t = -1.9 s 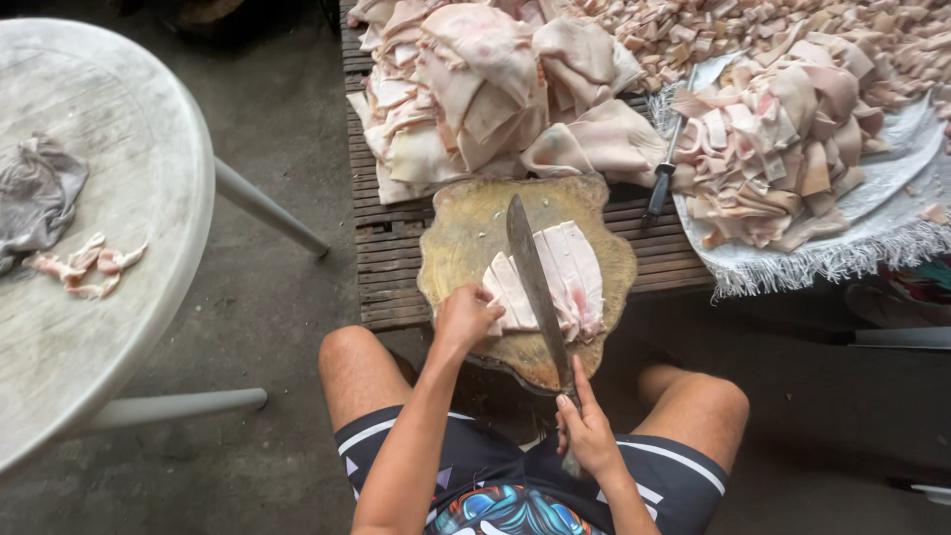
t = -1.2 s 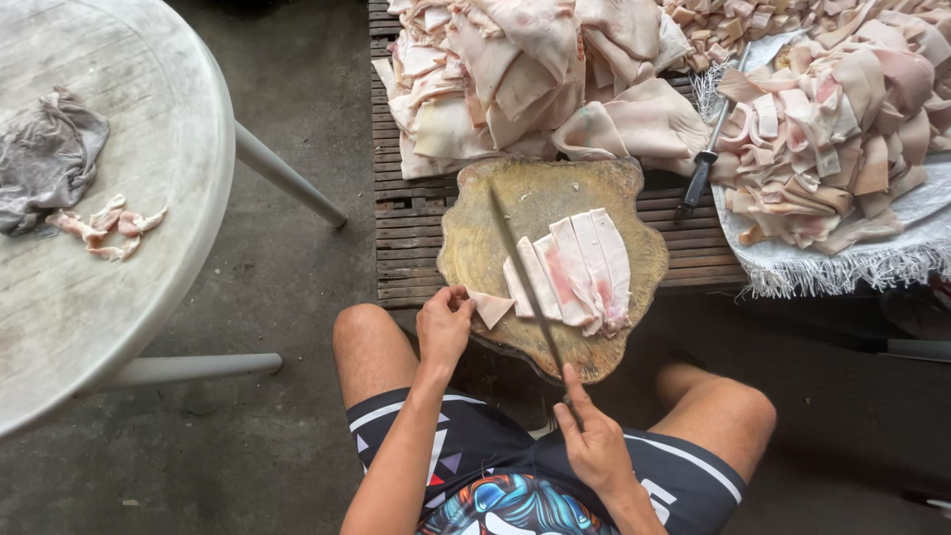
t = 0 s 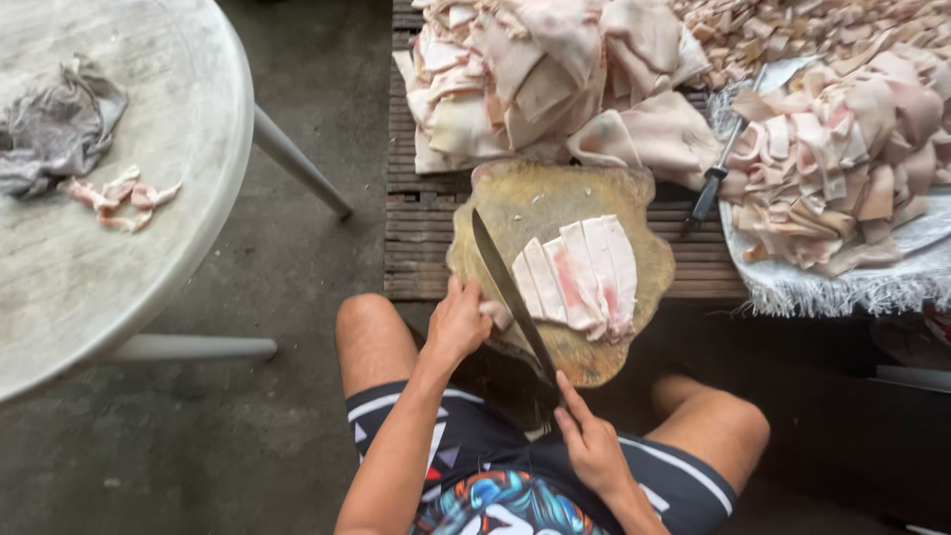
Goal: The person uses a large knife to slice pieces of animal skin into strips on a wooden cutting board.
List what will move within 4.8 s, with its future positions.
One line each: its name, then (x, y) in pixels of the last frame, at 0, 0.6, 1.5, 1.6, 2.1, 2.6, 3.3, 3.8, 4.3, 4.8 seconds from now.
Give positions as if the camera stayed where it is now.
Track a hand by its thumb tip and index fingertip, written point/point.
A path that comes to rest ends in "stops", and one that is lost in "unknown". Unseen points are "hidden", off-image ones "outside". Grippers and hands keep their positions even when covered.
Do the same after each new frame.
large machete knife: (520, 312) (543, 310) (532, 332) (527, 303) (534, 298) (525, 274) (545, 283) (677, 292) (751, 306) (727, 278)
bunch of sliced skin strips: (580, 276) (580, 276) (580, 276) (580, 276) (580, 276) (580, 276) (580, 276) (600, 278) stops
small triangular skin piece: (492, 311) (523, 288) (519, 310) (522, 316) (502, 317) (500, 313) (504, 312) hidden hidden hidden
left hand: (485, 317)/(480, 301) (531, 309)/(516, 297) (525, 316)/(514, 301) (534, 327)/(526, 316) (488, 319)/(489, 314) (485, 337)/(480, 316) (475, 334)/(472, 323) (624, 282)/(535, 256) (573, 287)/(561, 257) (592, 292)/(573, 265)
right hand: (559, 418)/(563, 375) (563, 421)/(574, 379) (552, 439)/(561, 392) (544, 410)/(556, 366) (557, 416)/(566, 372) (564, 443)/(579, 397) (561, 416)/(575, 368) (639, 402)/(675, 368) (675, 410)/(722, 386) (677, 384)/(717, 358)

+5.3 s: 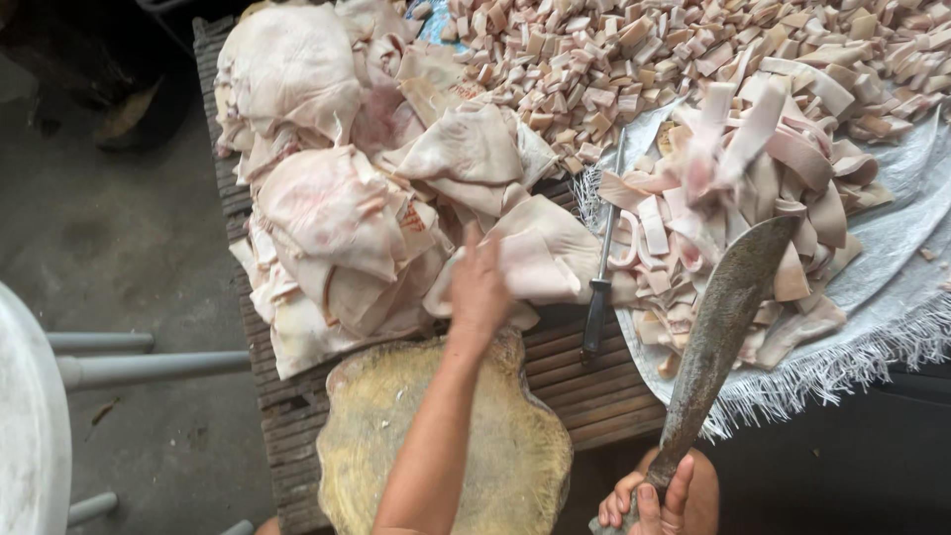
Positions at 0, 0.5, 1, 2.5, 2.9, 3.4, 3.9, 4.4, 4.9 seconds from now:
large machete knife: (707, 349) (641, 355) (547, 443) outside outside outside (392, 521) (494, 525) (534, 526)
square sheet of pale skin: hidden (491, 337) outside outside outside outside outside outside outside
left hand: (517, 275)/(498, 219) (462, 344)/(474, 335) outside/(376, 522) (310, 509)/(317, 510) (305, 518)/(311, 518) outside outside (390, 497)/(374, 481) outside
right hand: (643, 495)/(690, 467) (623, 503)/(654, 461) outside/(592, 533) outside outside outside outside outside outside

